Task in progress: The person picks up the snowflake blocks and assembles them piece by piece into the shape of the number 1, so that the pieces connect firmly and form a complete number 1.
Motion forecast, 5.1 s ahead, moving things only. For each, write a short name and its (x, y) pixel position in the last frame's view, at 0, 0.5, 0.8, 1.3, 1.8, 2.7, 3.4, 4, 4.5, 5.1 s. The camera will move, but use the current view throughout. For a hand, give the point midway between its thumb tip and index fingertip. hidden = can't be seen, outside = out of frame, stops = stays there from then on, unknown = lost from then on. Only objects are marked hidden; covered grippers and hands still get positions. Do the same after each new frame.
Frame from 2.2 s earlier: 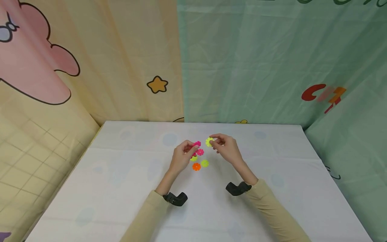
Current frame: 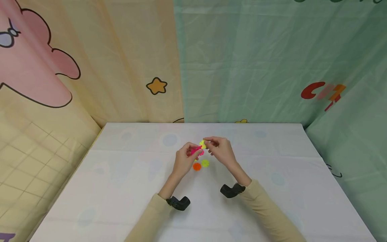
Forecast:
pink and orange snowflake block chain: (194, 151) (190, 152) (188, 151) (187, 151) (186, 150) (185, 151) (184, 151) (186, 154) stops
yellow snowflake block: (203, 145) (197, 144) (195, 144) (195, 146) (191, 145) (190, 145) (191, 147) (193, 150) stops
yellow snowflake block: (205, 163) (205, 163) (205, 163) (205, 163) (204, 164) (205, 163) (205, 152) (201, 145) (199, 145) (198, 144)
left hand: (199, 150) (195, 148) (192, 147) (193, 149) (191, 147) (190, 147) (190, 149) (192, 152) stops
right hand: (203, 142) (203, 141) (205, 142) (205, 150) (204, 161) (205, 161) (204, 150) (201, 143) (199, 143) (198, 142)

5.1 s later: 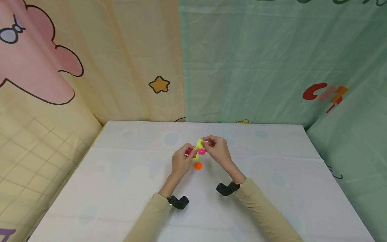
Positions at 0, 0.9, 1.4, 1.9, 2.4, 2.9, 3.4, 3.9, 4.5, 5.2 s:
pink and orange snowflake block chain: (189, 153) (188, 153) (184, 152) (184, 157) (184, 162) (184, 162) hidden hidden hidden hidden
yellow snowflake block: (196, 148) (194, 149) (189, 148) (187, 147) (185, 147) (185, 148) (184, 149) (183, 149) (185, 149) (187, 149)
yellow snowflake block: (200, 143) (198, 145) (194, 144) (192, 143) (190, 143) (190, 144) (190, 144) (190, 144) (191, 146) (193, 146)
orange snowflake block: (198, 166) (198, 166) (198, 166) (198, 166) (198, 166) (198, 166) (197, 167) (198, 166) (201, 160) (204, 151)
left hand: (195, 150) (195, 148) (192, 147) (190, 147) (189, 146) (190, 146) (189, 146) (189, 146) (189, 148) (191, 148)
right hand: (200, 142) (200, 142) (201, 142) (202, 151) (199, 159) (197, 165) (196, 167) (197, 168) (200, 157) (205, 148)

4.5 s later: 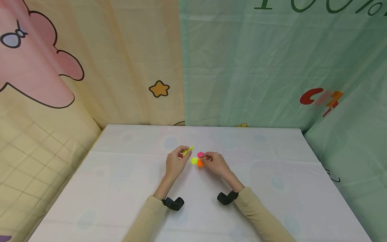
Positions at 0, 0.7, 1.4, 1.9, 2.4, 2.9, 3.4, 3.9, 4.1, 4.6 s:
yellow snowflake block: (185, 153) (187, 153) (190, 154) (192, 155) (193, 153) (193, 152) (195, 152) (193, 151) stops
yellow snowflake block: (191, 149) (193, 149) (196, 150) (198, 151) (199, 149) (199, 148) (200, 149) (198, 148) stops
orange snowflake block: (201, 163) (204, 154) (204, 146) (203, 147) (203, 145) (203, 146) (205, 145) (203, 143) stops
left hand: (189, 151) (191, 151) (195, 152) (196, 154) (199, 151) (197, 152) (199, 151) (198, 150) stops
right hand: (200, 160) (204, 152) (204, 143) (202, 145) (202, 142) stops

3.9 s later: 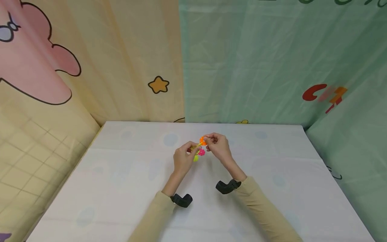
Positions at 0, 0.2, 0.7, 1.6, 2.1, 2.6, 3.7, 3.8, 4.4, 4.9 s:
yellow snowflake block: (193, 149) (193, 149) (192, 150) (185, 147) (184, 147) (185, 148) hidden hidden hidden hidden
yellow snowflake block: (198, 145) (198, 146) (197, 147) (188, 143) (187, 143) (187, 144) (190, 147) (190, 148) (192, 149) (193, 149)
orange snowflake block: (203, 141) (203, 141) (201, 142) (193, 138) (192, 138) (192, 139) (196, 144) (196, 144) (198, 145) (199, 145)
pink snowflake block: (201, 153) (201, 153) (201, 153) (201, 153) (201, 152) (202, 152) (206, 141) stops
left hand: (198, 147) (198, 147) (198, 145) (191, 142) (191, 141) (191, 142) (195, 145) (195, 146) (197, 147) (199, 148)
right hand: (202, 139) (202, 138) (202, 139) (204, 144) (200, 151) (201, 151) (204, 139) stops

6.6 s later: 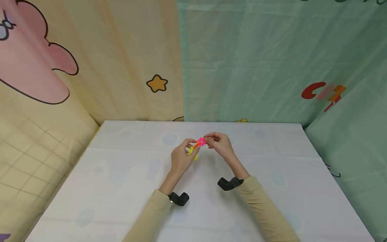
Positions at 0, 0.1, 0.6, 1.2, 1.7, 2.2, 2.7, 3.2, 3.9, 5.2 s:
yellow snowflake block: (192, 150) (192, 150) (190, 150) (184, 149) (183, 149) (182, 149) (181, 149) hidden hidden hidden
orange snowflake block: (197, 145) (197, 146) (194, 146) (189, 143) (184, 142) (185, 141) (187, 142) (187, 143) (187, 144) (194, 148)
pink snowflake block: (202, 142) (201, 142) (199, 141) (194, 137) (189, 137) (190, 137) (191, 138) (191, 139) (193, 141) (198, 144)
yellow snowflake block: (197, 157) (197, 157) (197, 157) (197, 157) (197, 157) (194, 157) (194, 157) (196, 157) (203, 144) (204, 139)
left hand: (197, 145) (197, 145) (195, 144) (191, 142) (188, 139) (189, 140) (190, 140) (190, 141) (192, 142) (197, 147)
right hand: (204, 138) (203, 138) (203, 136) (201, 143) (195, 151) (193, 156) (193, 158) (196, 156) (201, 142) (203, 136)

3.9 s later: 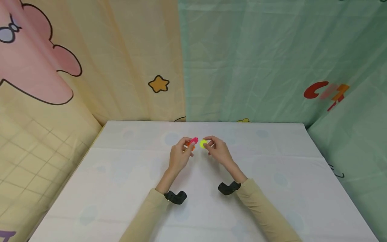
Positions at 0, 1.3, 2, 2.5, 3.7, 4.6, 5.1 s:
pink and orange snowflake block chain: hidden hidden hidden hidden (197, 173) (205, 169) (206, 169)
orange snowflake block: (189, 144) (195, 148) (196, 148) (196, 149) (206, 144) stops
pink snowflake block: (194, 141) (200, 143) (200, 143) (200, 144) (208, 138) (206, 136) (205, 139)
yellow snowflake block: (204, 144) (205, 138) (206, 139) (206, 139) (210, 133) (208, 132) (207, 135)
left hand: (194, 142) (198, 146) (199, 146) (200, 147) (203, 150) stops
right hand: (203, 142) (204, 136) (205, 136) (204, 137) (209, 130) (207, 131) (206, 135)

